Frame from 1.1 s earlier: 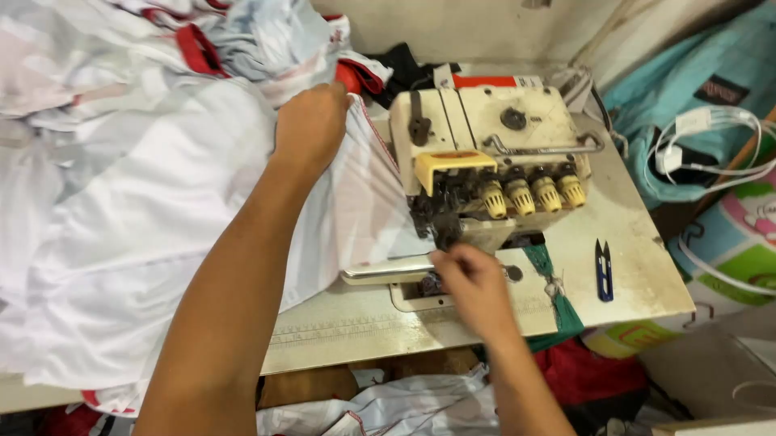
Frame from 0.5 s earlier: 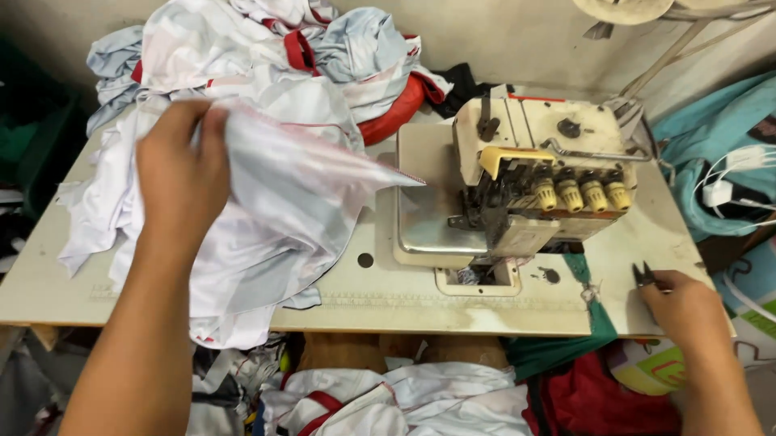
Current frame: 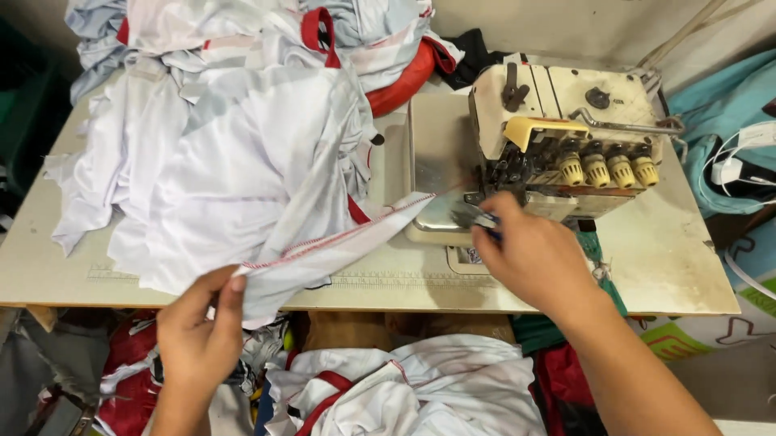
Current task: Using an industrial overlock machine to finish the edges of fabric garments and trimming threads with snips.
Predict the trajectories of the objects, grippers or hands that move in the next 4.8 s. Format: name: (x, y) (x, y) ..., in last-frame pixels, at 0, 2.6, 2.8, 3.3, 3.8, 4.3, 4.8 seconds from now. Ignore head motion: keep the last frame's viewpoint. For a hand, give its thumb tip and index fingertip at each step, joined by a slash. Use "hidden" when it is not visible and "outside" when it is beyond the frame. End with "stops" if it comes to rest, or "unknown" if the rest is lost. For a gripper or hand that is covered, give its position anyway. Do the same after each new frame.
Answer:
blue thread snips: (483, 222) (650, 316) (611, 283) (602, 274) (651, 359) outside outside
white jersey with red trim: (261, 194) (260, 220) stops
right hand: (479, 233)/(489, 212) (627, 317)/(640, 287) (604, 292)/(593, 261) (599, 274)/(590, 252) (645, 355)/(639, 332) outside/(589, 433) outside

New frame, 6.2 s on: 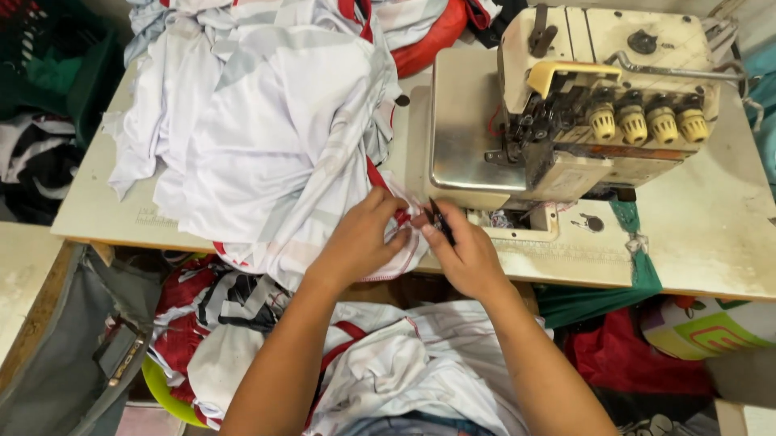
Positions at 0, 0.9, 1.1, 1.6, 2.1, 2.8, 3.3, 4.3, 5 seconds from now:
blue thread snips: (440, 222) (442, 217) (439, 220) (430, 222) (431, 223) (582, 245) (669, 222) stops
white jersey with red trim: (285, 151) (290, 167) (290, 168) (285, 166) (289, 163) (283, 170) (286, 192) outside (258, 149)
left hand: (403, 232)/(406, 210) (388, 215)/(390, 215) (387, 213)/(388, 213) (389, 215)/(390, 213) (391, 216)/(393, 214) (400, 223)/(391, 200) (387, 235)/(387, 235) outside (212, 170)/(216, 144)
right hand: (426, 226)/(425, 205) (424, 230)/(427, 208) (424, 232)/(423, 219) (418, 233)/(414, 217) (419, 234)/(412, 218) (556, 245)/(568, 224) (644, 233)/(668, 208) (579, 280)/(592, 271) (369, 236)/(361, 200)

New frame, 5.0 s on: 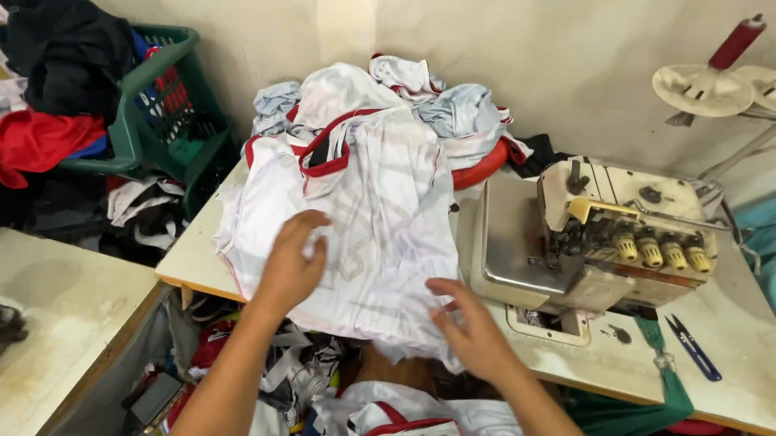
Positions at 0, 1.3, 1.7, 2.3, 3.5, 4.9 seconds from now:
white jersey with red trim: (358, 230) (361, 215) (349, 198) (425, 291) (472, 284) (475, 294)
left hand: (319, 241)/(328, 222) (432, 116)/(433, 108) (416, 117)/(422, 111) (559, 276)/(579, 266) (557, 258)/(555, 253) (545, 248)/(542, 246)

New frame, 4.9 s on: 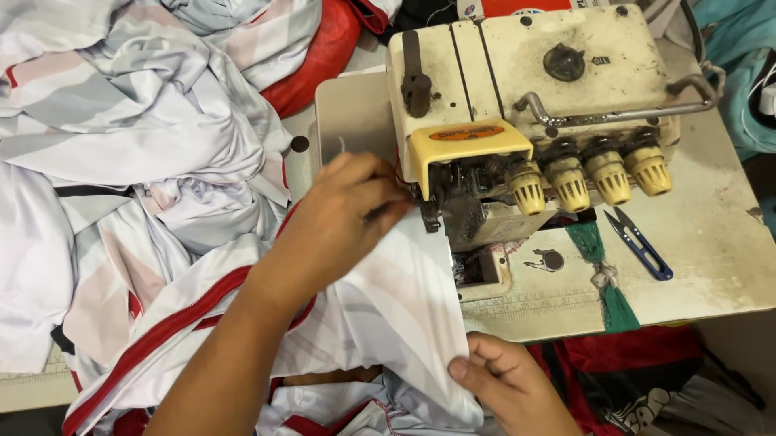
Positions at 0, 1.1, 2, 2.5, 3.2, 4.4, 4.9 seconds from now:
blue thread snips: (640, 243) (635, 254) (499, 283) (352, 286) (413, 318) (700, 258) (691, 243)
white jersey with red trim: (327, 309) (324, 286) (263, 346) (259, 356) (241, 363) (311, 328) (211, 324)
left hand: (409, 209)/(406, 202) (280, 151)/(287, 148) (253, 307)/(275, 299) (262, 305)/(275, 300) (308, 323)/(291, 288) (198, 412)/(173, 359) outside
right hand: (451, 365)/(437, 364) (614, 274)/(634, 241) (501, 316)/(491, 283) (331, 311)/(319, 282) (382, 354)/(377, 299) (686, 280)/(716, 247) (453, 321)/(454, 275)

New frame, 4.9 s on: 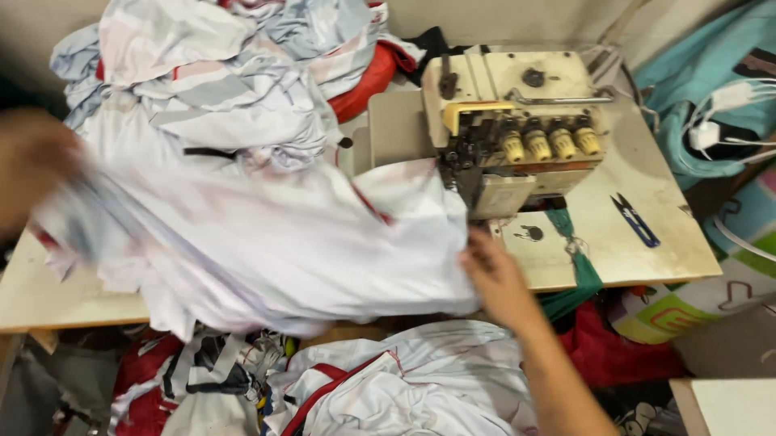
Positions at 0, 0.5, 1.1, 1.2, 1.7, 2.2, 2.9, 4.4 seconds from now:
blue thread snips: (635, 220) (635, 220) (635, 220) (635, 220) (635, 220) (635, 220) (635, 220) (521, 222)
white jersey with red trim: (285, 248) (258, 180) (266, 179) (268, 178) (265, 182) (269, 174) (241, 161) (258, 185)
left hand: (58, 176)/(74, 145) (407, 160)/(418, 154) (441, 211)/(448, 204) (441, 207)/(446, 197) (418, 141)/(426, 122) (419, 155)/(423, 130) (394, 77)/(381, 92) (345, 352)/(361, 346)
right hand: (462, 258)/(463, 232) (424, 245)/(420, 239) (450, 271)/(455, 274) (451, 271)/(455, 273) (450, 267)/(457, 267) (454, 264)/(462, 270) (471, 212)/(479, 231) (509, 233)/(516, 201)

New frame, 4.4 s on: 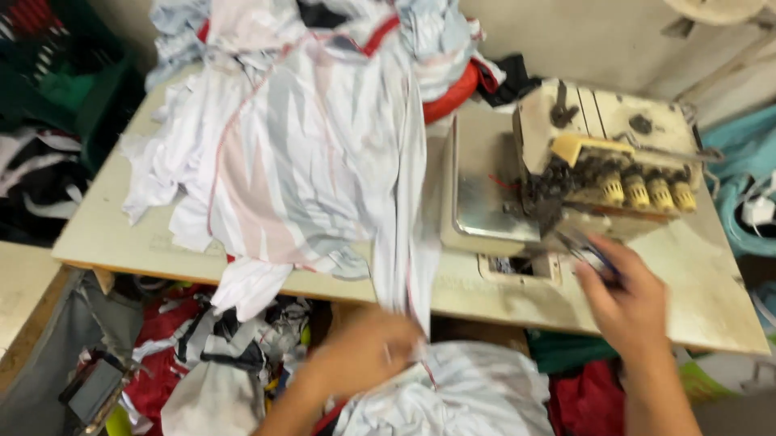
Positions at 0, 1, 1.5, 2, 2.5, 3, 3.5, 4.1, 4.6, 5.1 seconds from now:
blue thread snips: (592, 256) (662, 290) (662, 290) (662, 290) (662, 290) (662, 290) (662, 290) (662, 290) (662, 290) (659, 284)
white jersey with red trim: (327, 170) (501, 346) (426, 367) (376, 381) hidden hidden hidden hidden hidden hidden
white and grey jersey with red collar: (255, 22) (255, 22) (255, 22) (255, 22) outside (408, 176) (446, 319) (432, 315) (442, 332) (436, 326)
left hand: (400, 348)/(416, 346) (539, 364)/(551, 330) outside (207, 102)/(212, 91) outside (525, 351)/(540, 336) (452, 281)/(461, 262) (513, 344)/(535, 319) (477, 318)/(487, 317) (454, 271)/(453, 272)

